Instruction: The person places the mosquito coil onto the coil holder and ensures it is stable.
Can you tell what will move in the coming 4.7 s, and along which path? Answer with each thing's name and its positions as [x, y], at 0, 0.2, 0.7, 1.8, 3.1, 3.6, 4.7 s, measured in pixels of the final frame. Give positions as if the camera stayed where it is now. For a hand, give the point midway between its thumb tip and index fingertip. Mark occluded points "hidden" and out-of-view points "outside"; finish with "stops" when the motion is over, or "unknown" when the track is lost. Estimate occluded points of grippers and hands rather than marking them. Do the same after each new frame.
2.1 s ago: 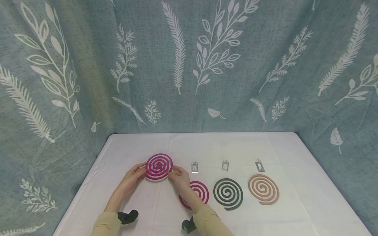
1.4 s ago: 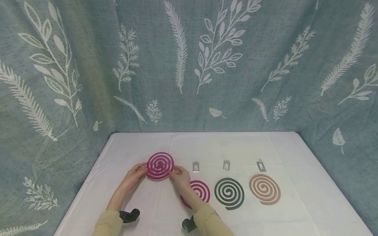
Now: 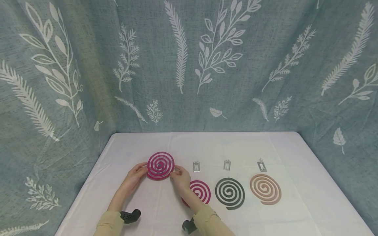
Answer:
left hand: [142, 164] [143, 164] [142, 164] [134, 164] [158, 152] [166, 155] [178, 186]
right hand: [166, 168] [166, 168] [166, 168] [170, 166] [191, 166] [199, 169] [201, 181]

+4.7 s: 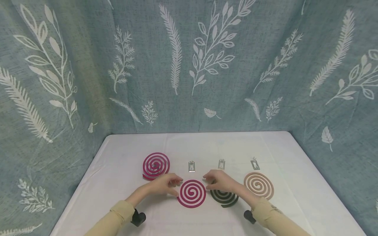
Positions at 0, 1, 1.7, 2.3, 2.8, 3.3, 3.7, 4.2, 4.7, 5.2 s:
magenta spiral mosquito coil: [192, 193] [192, 193] [193, 192] [193, 190] [192, 190] [192, 188] [192, 186] [192, 184] [191, 181] [191, 171]
left hand: [174, 185] [175, 188] [175, 187] [174, 185] [175, 184] [174, 182] [174, 181] [174, 179] [172, 177] [172, 170]
right hand: [196, 181] [195, 186] [195, 185] [195, 185] [195, 185] [194, 184] [194, 180] [193, 178] [195, 175] [197, 167]

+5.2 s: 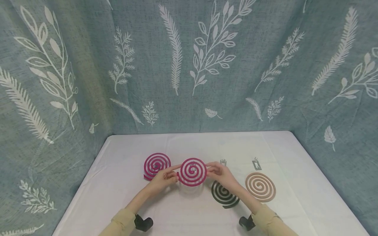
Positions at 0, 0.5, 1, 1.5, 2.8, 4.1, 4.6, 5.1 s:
magenta spiral mosquito coil: [193, 172] [193, 164] [194, 158] [194, 152] [194, 155] [194, 160] stops
left hand: [173, 171] [173, 164] [173, 160] [175, 156] [178, 159] [178, 162] stops
right hand: [198, 167] [197, 162] [198, 157] [198, 154] [197, 156] [197, 159] stops

